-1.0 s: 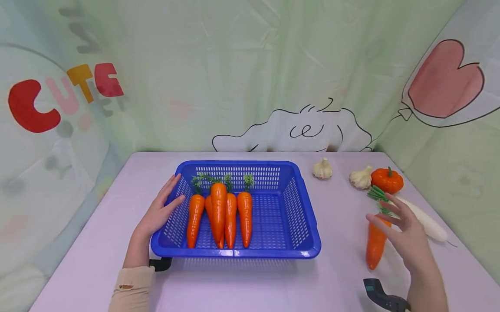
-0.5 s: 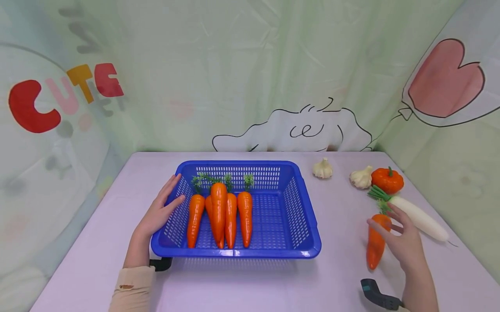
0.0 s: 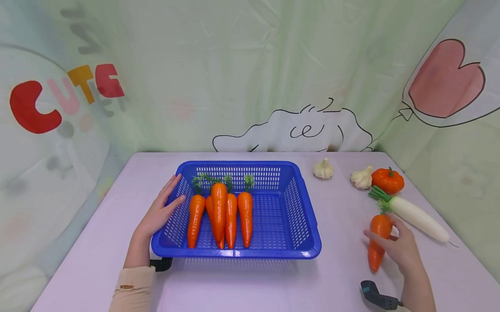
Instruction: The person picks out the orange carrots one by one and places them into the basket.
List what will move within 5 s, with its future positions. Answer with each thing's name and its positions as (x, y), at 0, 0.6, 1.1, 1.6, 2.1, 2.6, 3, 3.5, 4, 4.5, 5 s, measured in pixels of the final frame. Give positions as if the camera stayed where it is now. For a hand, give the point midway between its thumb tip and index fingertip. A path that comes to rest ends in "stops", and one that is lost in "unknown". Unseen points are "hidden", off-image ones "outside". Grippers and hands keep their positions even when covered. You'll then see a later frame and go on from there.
orange carrot with green top: (379, 239) (377, 238) (376, 238) (370, 224) (351, 202) (322, 187) (297, 183) (268, 187) (249, 192) (240, 202) (237, 207)
right hand: (389, 219) (388, 224) (389, 224) (383, 209) (363, 185) (334, 173) (306, 169) (277, 174) (256, 181) (245, 192) (243, 198)

